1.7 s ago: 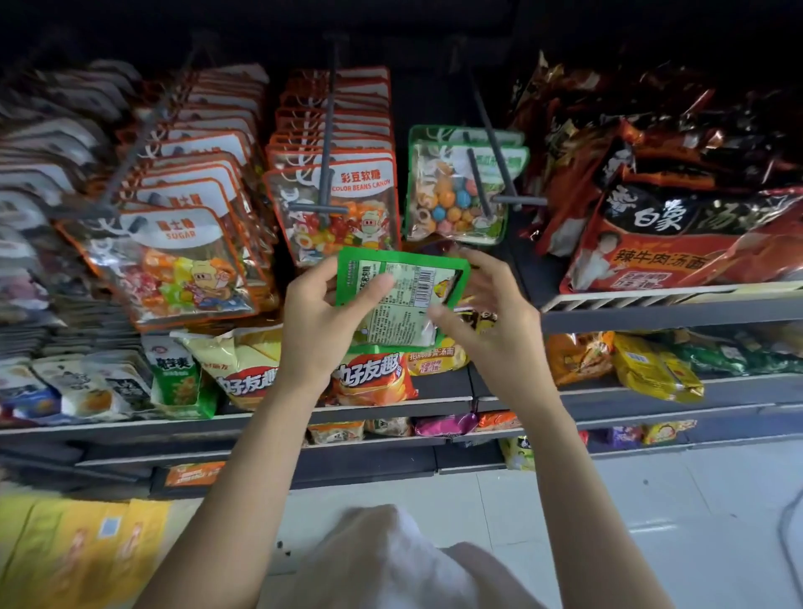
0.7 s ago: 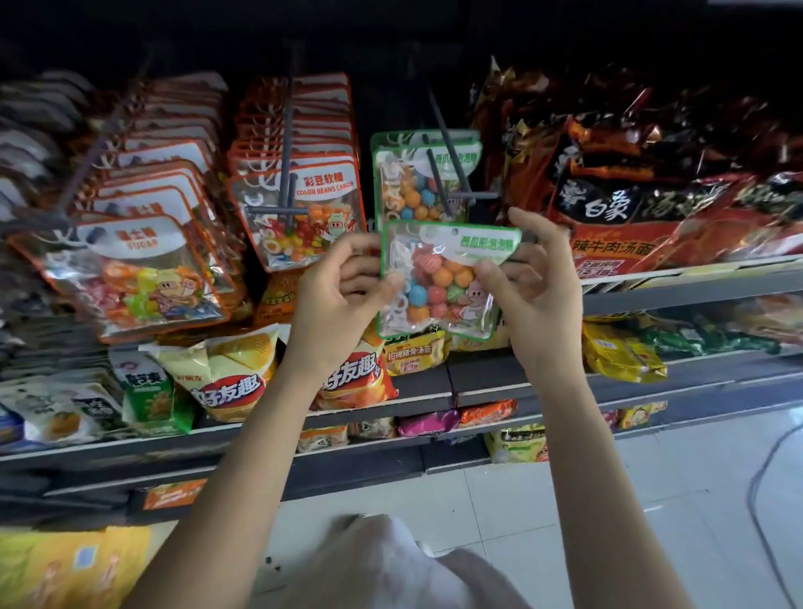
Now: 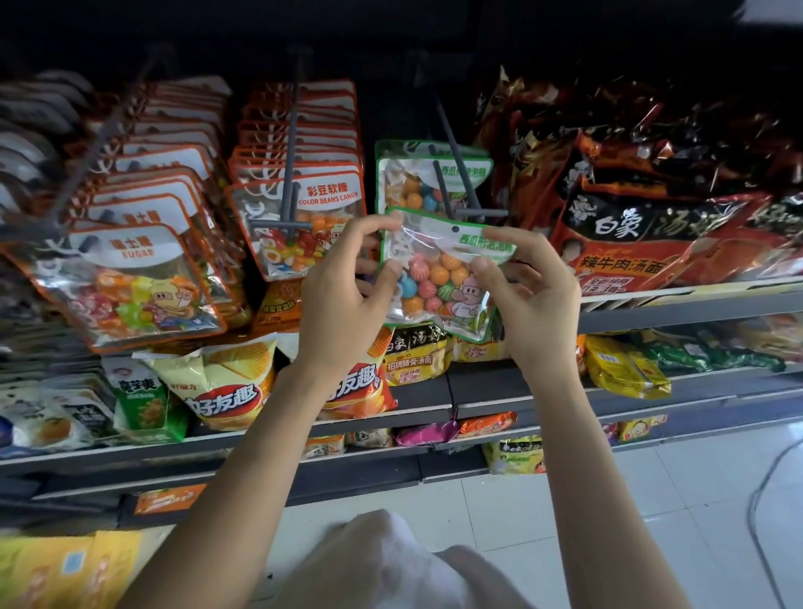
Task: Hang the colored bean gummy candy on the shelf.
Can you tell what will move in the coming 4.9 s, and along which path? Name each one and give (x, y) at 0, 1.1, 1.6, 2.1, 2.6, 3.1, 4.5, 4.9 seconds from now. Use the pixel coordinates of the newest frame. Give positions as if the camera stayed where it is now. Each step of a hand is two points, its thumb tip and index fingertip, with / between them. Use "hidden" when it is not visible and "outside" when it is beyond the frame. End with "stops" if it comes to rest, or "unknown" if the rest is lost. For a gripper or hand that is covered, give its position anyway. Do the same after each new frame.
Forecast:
green packet of candy balls: (443, 275) (435, 230) (428, 202) (413, 205) stops
left hand: (396, 260)/(395, 220) (410, 259)/(395, 191) (422, 271)/(406, 208) (155, 501)/(171, 470) outside outside outside outside
right hand: (479, 254)/(486, 233) (467, 226)/(474, 190) (451, 250)/(467, 214) (278, 455)/(274, 438) outside outside outside outside

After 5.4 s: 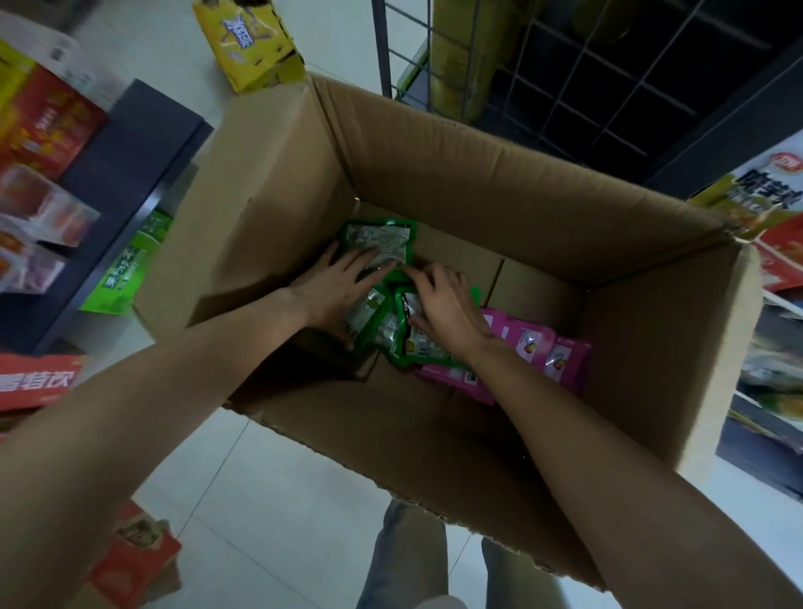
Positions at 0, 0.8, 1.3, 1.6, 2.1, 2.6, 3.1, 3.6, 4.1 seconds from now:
green packet of candy balls: (433, 324) (445, 334) (479, 328) (504, 317) hidden hidden hidden hidden hidden
green packet of candy balls: (391, 329) (391, 329) (439, 272) (486, 236) hidden hidden hidden hidden hidden
green packet of candy balls: hidden hidden (391, 246) (410, 238) outside hidden hidden hidden hidden
left hand: (355, 343)/(390, 254) (352, 336)/(390, 259) (377, 250)/(399, 222) (391, 252)/(405, 209) outside unknown
right hand: (416, 323)/(414, 269) (409, 316)/(428, 290) (452, 276)/(483, 271) (497, 252)/(515, 233) outside unknown

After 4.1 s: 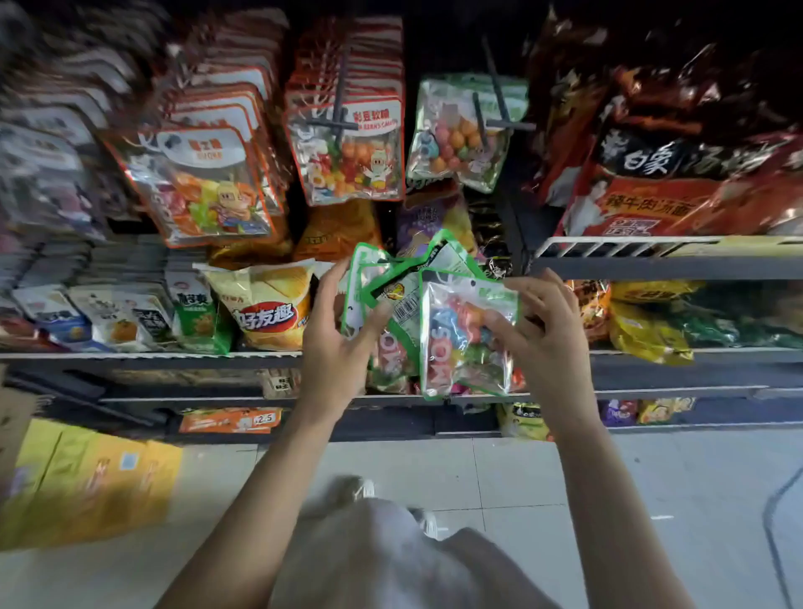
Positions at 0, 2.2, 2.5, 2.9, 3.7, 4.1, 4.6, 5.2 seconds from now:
green packet of candy balls: (467, 335) hidden (469, 117) stops
green packet of candy balls: (408, 295) hidden (410, 252) (440, 248) (510, 191) (482, 182) (490, 183) (485, 163)
green packet of candy balls: (389, 349) hidden (366, 296) (391, 288) (420, 281) (403, 289) (408, 308) (451, 260)
green packet of candy balls: (361, 279) hidden (341, 225) (370, 220) (384, 227) (384, 246) (399, 273) (437, 217)

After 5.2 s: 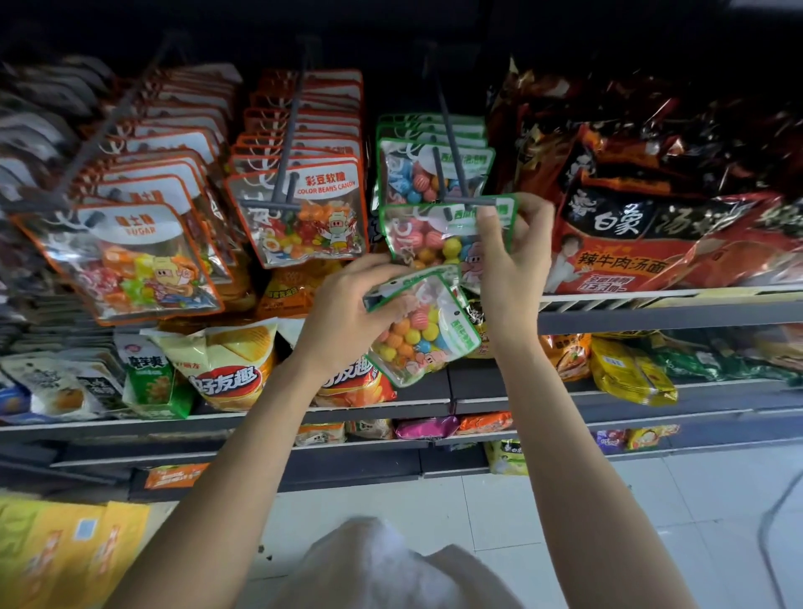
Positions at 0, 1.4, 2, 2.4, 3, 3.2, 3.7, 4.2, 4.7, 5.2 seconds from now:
green packet of candy balls: (445, 239) (436, 189) (436, 189) (436, 189) hidden hidden hidden hidden hidden hidden
green packet of candy balls: (420, 326) (463, 324) (467, 302) (456, 261) (452, 271) (458, 287) (434, 258) (431, 174) (431, 184) (431, 184)
green packet of candy balls: (399, 289) (413, 278) (438, 241) (439, 199) (431, 175) (431, 175) (431, 175) hidden hidden hidden
left hand: (413, 296)/(411, 267) (404, 252)/(413, 240) (423, 209)/(412, 201) (417, 193)/(411, 169) (427, 248)/(415, 196) (434, 278)/(408, 218) (417, 254)/(406, 197) (414, 221)/(403, 133) (418, 287)/(425, 221) (111, 597)/(147, 556)
right hand: (490, 204)/(497, 211) (481, 318)/(492, 261) (486, 292)/(508, 232) (474, 248)/(505, 192) (483, 264)/(513, 214) (488, 278)/(522, 221) (458, 259)/(479, 223) (433, 218)/(460, 166) (456, 272)/(469, 234) (269, 519)/(267, 484)

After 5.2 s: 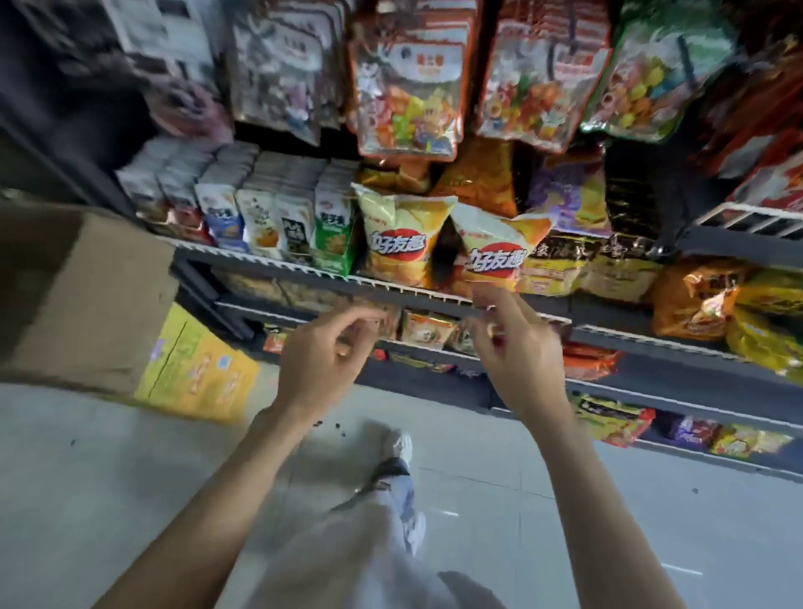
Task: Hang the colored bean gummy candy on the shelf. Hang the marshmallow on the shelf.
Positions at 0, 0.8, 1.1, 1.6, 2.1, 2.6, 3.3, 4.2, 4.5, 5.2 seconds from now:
pink marshmallow packet: hidden hidden hidden hidden hidden hidden hidden outside outside (309, 111)
pink marshmallow packet: hidden hidden hidden hidden hidden hidden hidden outside (107, 213) (365, 200)
pink marshmallow packet: hidden hidden hidden hidden hidden hidden hidden outside (60, 233) (345, 235)
bunch of pink marshmallow packets: hidden (77, 333) (77, 333) (77, 333) (80, 333) (78, 337) (37, 302) outside (17, 276) (312, 255)
left hand: (376, 321)/(387, 312) outside outside outside (62, 347)/(90, 297) (61, 347)/(89, 310) (31, 302)/(35, 280) outside (22, 239)/(53, 214) (333, 220)/(348, 192)
right hand: (475, 312)/(474, 290) (37, 315)/(23, 311) (11, 279)/(3, 278) (23, 292)/(23, 279) (93, 334)/(104, 296) (94, 338)/(110, 295) (73, 285)/(77, 279) (15, 185)/(25, 176) (148, 221)/(145, 205) (429, 206)/(438, 201)

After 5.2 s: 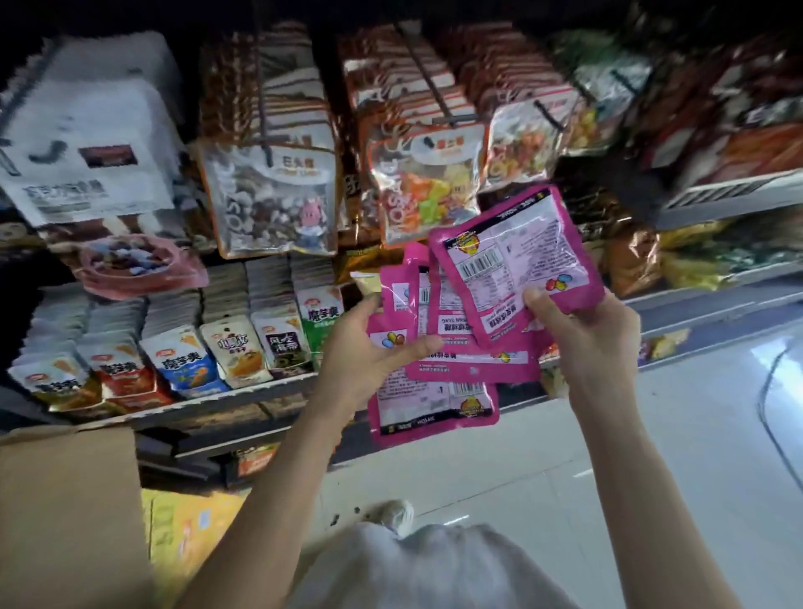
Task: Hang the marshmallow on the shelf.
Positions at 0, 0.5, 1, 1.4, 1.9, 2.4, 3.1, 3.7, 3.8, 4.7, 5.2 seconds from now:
pink marshmallow packet: (517, 264) (679, 269) outside (704, 155) (670, 146) (646, 109) (712, 55) stops
pink marshmallow packet: (454, 301) (575, 264) (665, 242) (653, 239) (640, 227) (629, 222) (714, 170) (657, 139) (632, 122) (653, 106) (653, 106)
pink marshmallow packet: (452, 345) (520, 266) (640, 301) (610, 276) (593, 262) (586, 266) (594, 253) (597, 241) (596, 240) (614, 233) (620, 239)
bunch of pink marshmallow packets: (429, 383) (541, 339) (630, 335) (613, 299) (597, 288) (587, 293) (596, 299) (600, 289) (600, 288) (619, 284) (617, 298)
left hand: (448, 339)/(416, 296) (545, 296)/(514, 274) (620, 300)/(598, 277) (599, 261)/(566, 237) (582, 258)/(561, 232) (573, 260)/(545, 239) (573, 256)/(547, 242) (575, 249)/(551, 230) (576, 248)/(553, 230) (591, 240)/(568, 223) (584, 244)/(557, 239)
right hand: (529, 285)/(540, 278) (677, 273)/(656, 249) (771, 228)/(762, 225) (703, 121)/(715, 124) (668, 108)/(683, 115) (666, 114)/(682, 83) (706, 153)/(698, 168) (668, 118)/(660, 126) (649, 109)/(644, 111) (660, 223)/(653, 194) (675, 226)/(652, 229)

